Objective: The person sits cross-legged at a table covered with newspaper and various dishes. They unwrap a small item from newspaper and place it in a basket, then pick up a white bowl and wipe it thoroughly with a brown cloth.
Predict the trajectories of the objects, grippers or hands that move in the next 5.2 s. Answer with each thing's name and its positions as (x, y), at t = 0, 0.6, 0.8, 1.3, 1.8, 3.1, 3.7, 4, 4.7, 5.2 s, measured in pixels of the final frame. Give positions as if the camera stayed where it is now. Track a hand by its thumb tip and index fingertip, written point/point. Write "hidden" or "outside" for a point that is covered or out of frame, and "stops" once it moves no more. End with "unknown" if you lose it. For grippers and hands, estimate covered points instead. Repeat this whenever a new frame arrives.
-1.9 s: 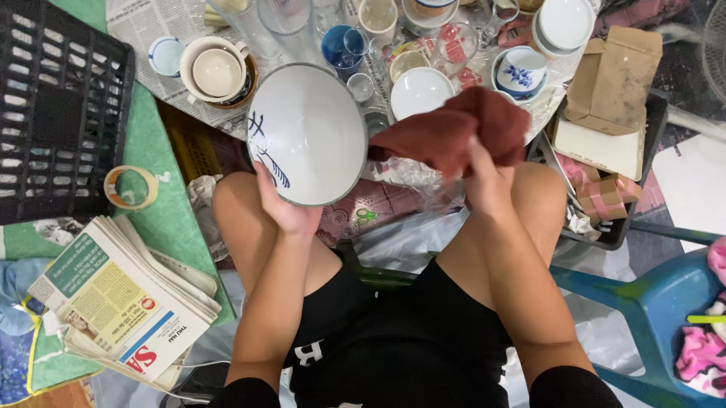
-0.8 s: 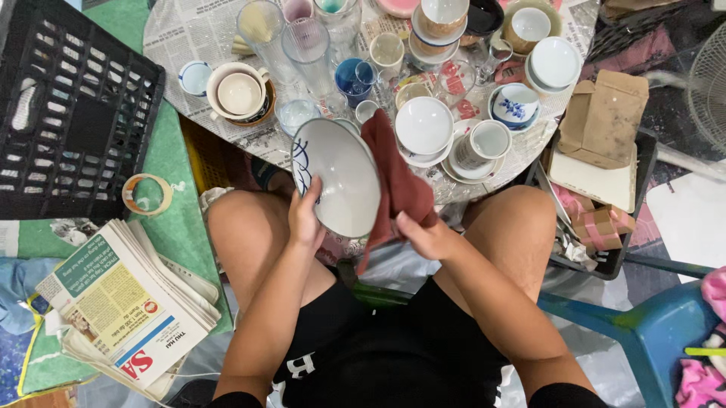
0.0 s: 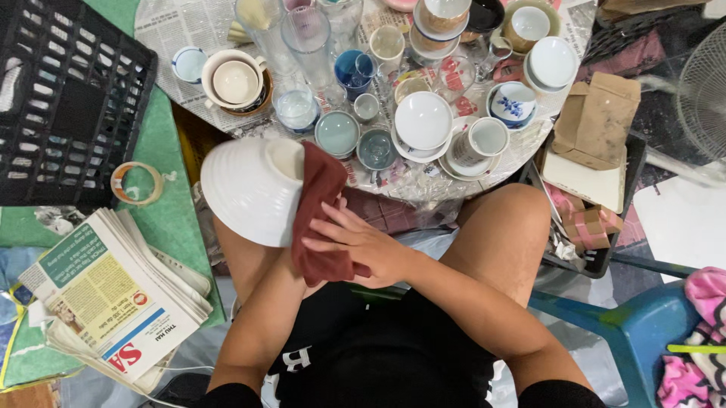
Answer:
large white bowl with blue pattern: (259, 190) (256, 214) (268, 218) (353, 231) (358, 202) (271, 197) (357, 203) (368, 191) (297, 166) (264, 187)
reddish-brown cloth: (321, 215) (341, 221) (347, 229) (400, 189) (394, 180) (358, 208) (405, 180) (401, 173) (339, 212) (348, 210)
left hand: (324, 183)/(339, 162) (337, 201)/(353, 177) (359, 210)/(372, 186) (375, 224)/(384, 200) (369, 195)/(364, 177) (326, 186)/(329, 164) (383, 201)/(393, 183) (375, 202)/(379, 186) (353, 197)/(362, 175) (365, 198)/(371, 177)
right hand: (345, 277)/(312, 245) (349, 274)/(325, 238) (347, 277)/(329, 232) (406, 198)/(393, 178) (388, 235)/(386, 172) (354, 251)/(345, 201) (419, 193)/(397, 186) (410, 224)/(392, 179) (342, 276)/(305, 241) (349, 253)/(326, 218)

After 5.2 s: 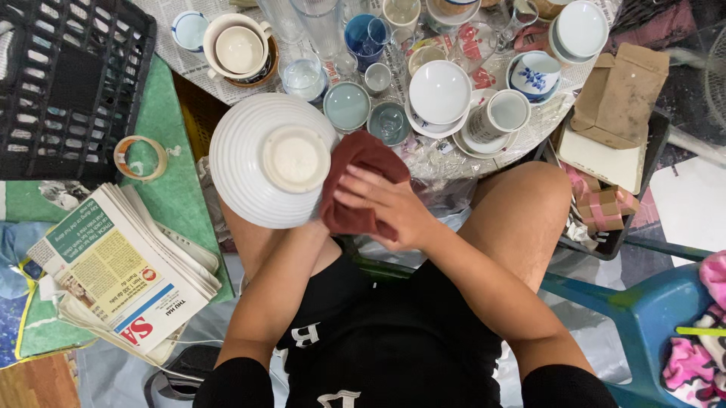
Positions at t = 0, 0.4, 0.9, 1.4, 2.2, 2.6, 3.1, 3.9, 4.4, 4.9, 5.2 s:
large white bowl with blue pattern: (275, 160) (340, 177) (383, 178) (385, 162) (369, 143) (376, 143) (380, 139) (403, 152) (410, 164) (394, 148) (405, 158)
reddish-brown cloth: (363, 185) (404, 157) (419, 134) (454, 139) (436, 113) (373, 123) (403, 145) (403, 163) (429, 152) (413, 159) (434, 147)
left hand: (380, 173)/(387, 150) (370, 180)/(376, 159) (364, 158)/(345, 142) (350, 175)/(340, 140) (329, 143)/(360, 139) (333, 147)/(345, 122) (329, 148)/(342, 123) (350, 152)/(368, 138) (367, 172)/(379, 146) (341, 161)/(356, 133) (361, 170)/(373, 138)
right hand: (362, 230)/(339, 193) (409, 179)/(389, 158) (480, 175)/(422, 129) (431, 153)/(442, 113) (412, 162)/(409, 130) (371, 180)/(364, 119) (385, 185)/(389, 165) (378, 186)/(382, 172) (403, 160)/(410, 131) (389, 187)/(397, 169) (407, 150)/(414, 127)

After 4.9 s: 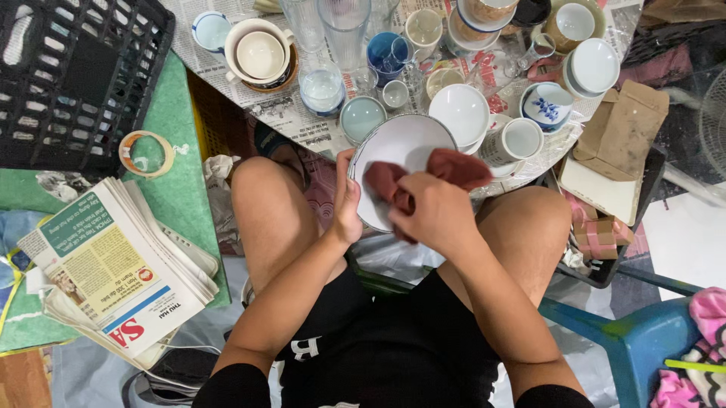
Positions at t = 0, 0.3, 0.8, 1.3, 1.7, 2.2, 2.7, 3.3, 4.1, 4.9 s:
large white bowl with blue pattern: (402, 170) (413, 180) (421, 183) (404, 173) (424, 188) (401, 178) (418, 187) (330, 122) outside outside
reddish-brown cloth: (420, 181) (441, 172) (407, 208) (444, 180) (425, 188) (419, 216) (432, 188) (410, 207) (325, 187) (317, 174)
left hand: (350, 180)/(364, 152) (370, 190)/(380, 158) (361, 189)/(373, 161) (357, 186)/(370, 157) (376, 198)/(386, 167) (349, 181)/(366, 161) (370, 190)/(380, 167) (259, 138)/(297, 112) outside outside
right hand: (394, 208)/(403, 191) (414, 172)/(424, 151) (377, 217)/(384, 199) (415, 185)/(422, 173) (398, 176)/(412, 161) (392, 221)/(397, 210) (401, 175)/(420, 163) (439, 221)/(440, 181) (350, 177)/(340, 167) (339, 164)/(336, 152)

